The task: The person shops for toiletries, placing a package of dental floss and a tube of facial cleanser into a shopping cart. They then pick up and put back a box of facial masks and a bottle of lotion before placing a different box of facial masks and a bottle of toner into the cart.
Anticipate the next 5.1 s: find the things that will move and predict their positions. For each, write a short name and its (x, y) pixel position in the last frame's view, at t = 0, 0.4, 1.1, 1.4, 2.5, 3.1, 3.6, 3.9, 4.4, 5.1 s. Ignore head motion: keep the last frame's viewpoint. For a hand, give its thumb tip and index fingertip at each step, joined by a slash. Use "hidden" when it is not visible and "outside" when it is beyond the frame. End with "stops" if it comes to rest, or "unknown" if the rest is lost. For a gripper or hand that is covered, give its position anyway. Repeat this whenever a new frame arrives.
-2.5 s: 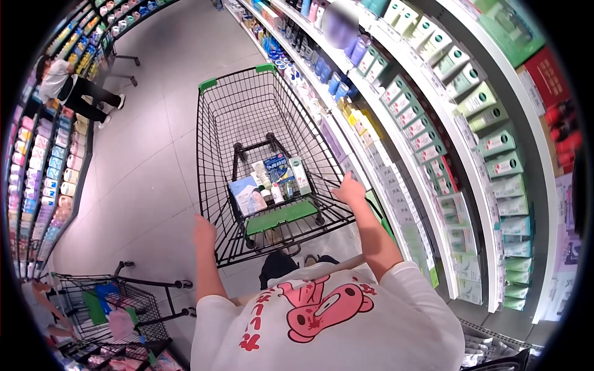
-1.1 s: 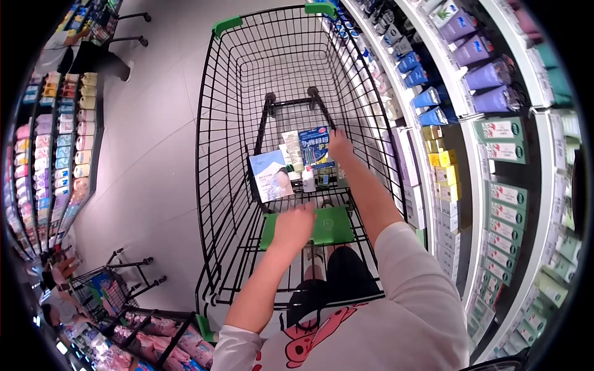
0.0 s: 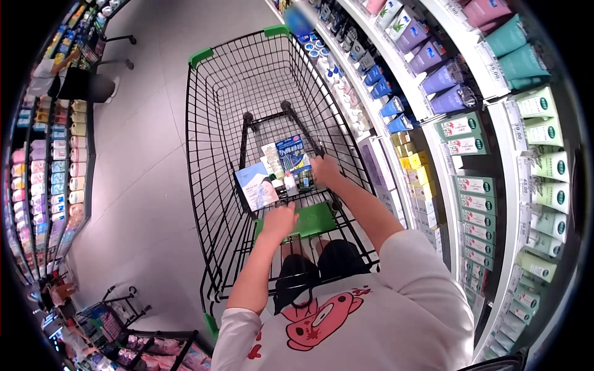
black wire shopping cart with green trim: (271, 162) (281, 134) (281, 134) (281, 134) (281, 134) (281, 134) (281, 134) (281, 134) (284, 153) (291, 158)
pale green skincare box: (317, 174) (326, 175) (345, 184) (369, 187) (481, 191) (473, 164) stops
left hand: (297, 216)/(290, 209) (318, 190)/(303, 172) (348, 195)/(342, 183) (380, 209)/(376, 182) (476, 149)/(488, 146) (473, 149)/(488, 144) (470, 186)/(481, 175) (364, 219)/(363, 212) (334, 246)/(334, 237) (350, 254)/(350, 245)
right hand: (317, 175)/(316, 165) (338, 170)/(356, 134) (386, 155)/(380, 154) (416, 175)/(411, 154) (485, 204)/(506, 194) (485, 170)/(495, 166) (488, 192)/(497, 184) unknown

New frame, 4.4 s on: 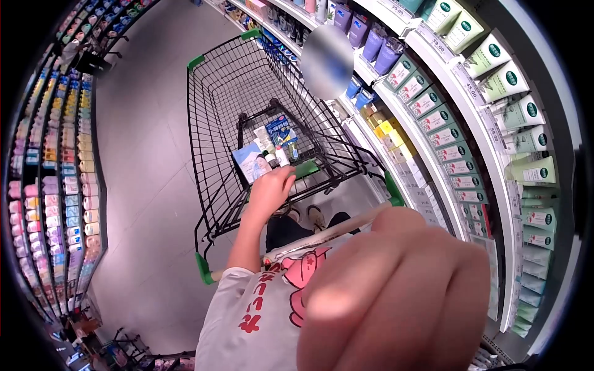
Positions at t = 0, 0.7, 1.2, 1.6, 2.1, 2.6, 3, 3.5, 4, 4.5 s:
pale green cleanser tube: (264, 138) (264, 138) (264, 138) (264, 138) (264, 138) (262, 140) (262, 144) (286, 132) (283, 157) (273, 164)
left hand: (293, 178)/(292, 172) (311, 187)/(310, 180) (293, 200)/(284, 200) (284, 216)/(275, 213) (278, 179)/(271, 180) (280, 155)/(277, 147) (274, 155)/(269, 151) (276, 155)/(289, 145) (280, 169)/(289, 164) (269, 174)/(281, 169)
right hand: (403, 368)/(395, 370) (311, 139)/(310, 147) (308, 193)/(309, 193) (316, 204)/(312, 206) (296, 184)/(295, 181) (296, 165)/(297, 163) (297, 167)/(297, 165) (296, 133)/(290, 133) (290, 157)/(291, 156) (285, 168)/(281, 166)

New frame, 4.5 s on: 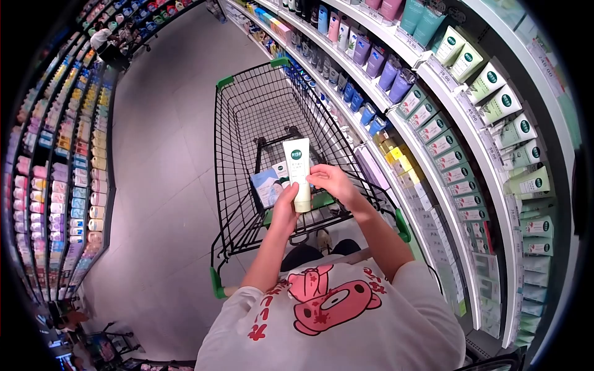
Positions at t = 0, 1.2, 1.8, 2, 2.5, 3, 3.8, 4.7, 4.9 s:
pale green cleanser tube: (299, 173) (343, 226) (380, 254) (382, 255) (391, 256) (380, 251) (381, 251) (381, 247) (381, 246)
left hand: (294, 183)/(303, 180) (337, 234)/(342, 227) (373, 261)/(372, 252) (374, 262)/(374, 253) (383, 264)/(384, 256) (372, 257)/(374, 250) (377, 256)/(376, 250) (376, 252)/(375, 243) (377, 251)/(377, 243)
right hand: (310, 177)/(306, 176) (346, 241)/(341, 228) (376, 246)/(372, 237) (378, 251)/(374, 240) (396, 235)/(384, 237) (386, 243)/(378, 235) (382, 243)/(375, 236) (380, 238)/(377, 234) (379, 235)/(377, 232)

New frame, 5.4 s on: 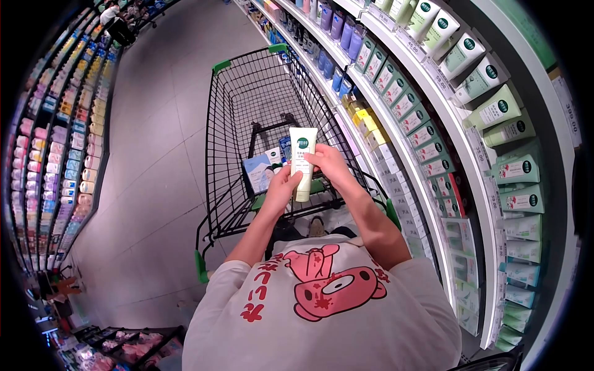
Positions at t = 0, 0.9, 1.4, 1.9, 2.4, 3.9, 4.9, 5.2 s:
pale green cleanser tube: (303, 162) (304, 163) (303, 163) (303, 163) (303, 163) (433, 148) (506, 141) (507, 140)
left hand: (300, 172)/(303, 167) (302, 170)/(307, 168) (301, 172)/(304, 169) (299, 171)/(303, 170) (301, 172)/(306, 169) (436, 169)/(441, 140) (490, 120)/(516, 91) (480, 129)/(502, 98)
right hand: (305, 155)/(304, 154) (307, 155)/(309, 155) (307, 153)/(304, 155) (307, 152)/(302, 154) (307, 153)/(305, 152) (483, 158)/(480, 147) (528, 140)/(526, 138) (532, 141)/(532, 136)

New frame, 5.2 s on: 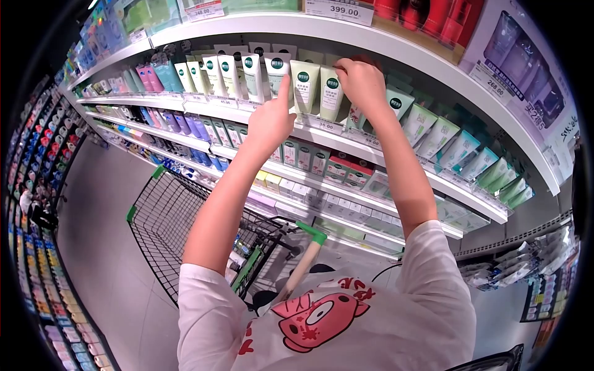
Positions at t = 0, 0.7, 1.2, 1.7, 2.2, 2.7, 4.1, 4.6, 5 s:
black wire shopping cart with green trim: (213, 239) (213, 239) (209, 245) (208, 246) (198, 245) (188, 244) (173, 232) (177, 233) (171, 234)
left hand: (292, 116)/(286, 77) (227, 263)/(224, 260) (190, 303)/(177, 303) (192, 318)/(188, 319) (181, 314)/(178, 315) (161, 297)/(154, 298) (202, 193)/(198, 188) (152, 243)/(144, 241) (150, 287)/(139, 287)
right hand: (341, 71)/(340, 68) (341, 340)/(333, 352) (244, 214)/(244, 194) (258, 216)/(259, 202) (236, 205)/(236, 198) (205, 209)/(214, 205) (211, 180)/(215, 183) (198, 195)/(195, 186) (189, 193)/(186, 184)

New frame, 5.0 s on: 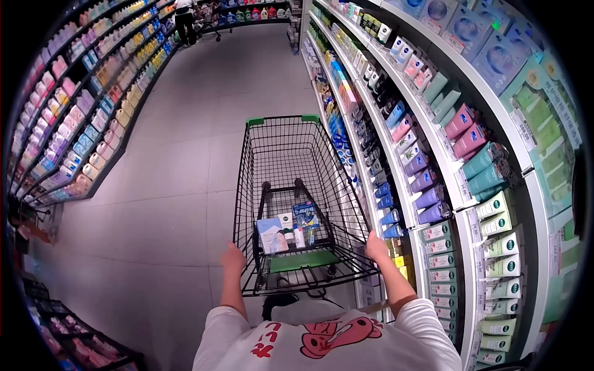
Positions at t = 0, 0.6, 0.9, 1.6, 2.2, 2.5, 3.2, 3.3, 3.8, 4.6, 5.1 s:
black wire shopping cart with green trim: (290, 209) (284, 180) (284, 157) (281, 124) (278, 104) (276, 97) (280, 86) (282, 83) (286, 68) (278, 69) (280, 72)
left hand: (238, 257)/(226, 241) (229, 212)/(223, 206) (228, 192)/(223, 182) (227, 158)/(221, 147) (222, 130)/(219, 120) (221, 117)/(221, 110) (234, 100)/(230, 95) (239, 96)/(233, 92) (253, 78)/(250, 71) (274, 79)/(277, 78) (275, 79)/(276, 79)
right hand: (369, 246)/(374, 235) (357, 213)/(362, 201) (352, 184)/(355, 180) (339, 144)/(342, 138) (325, 127)/(330, 122) (318, 122)/(324, 118) (320, 108)/(325, 105) (323, 102)/(327, 99) (319, 84)/(325, 73) (277, 111)/(284, 111) (276, 109)/(285, 110)

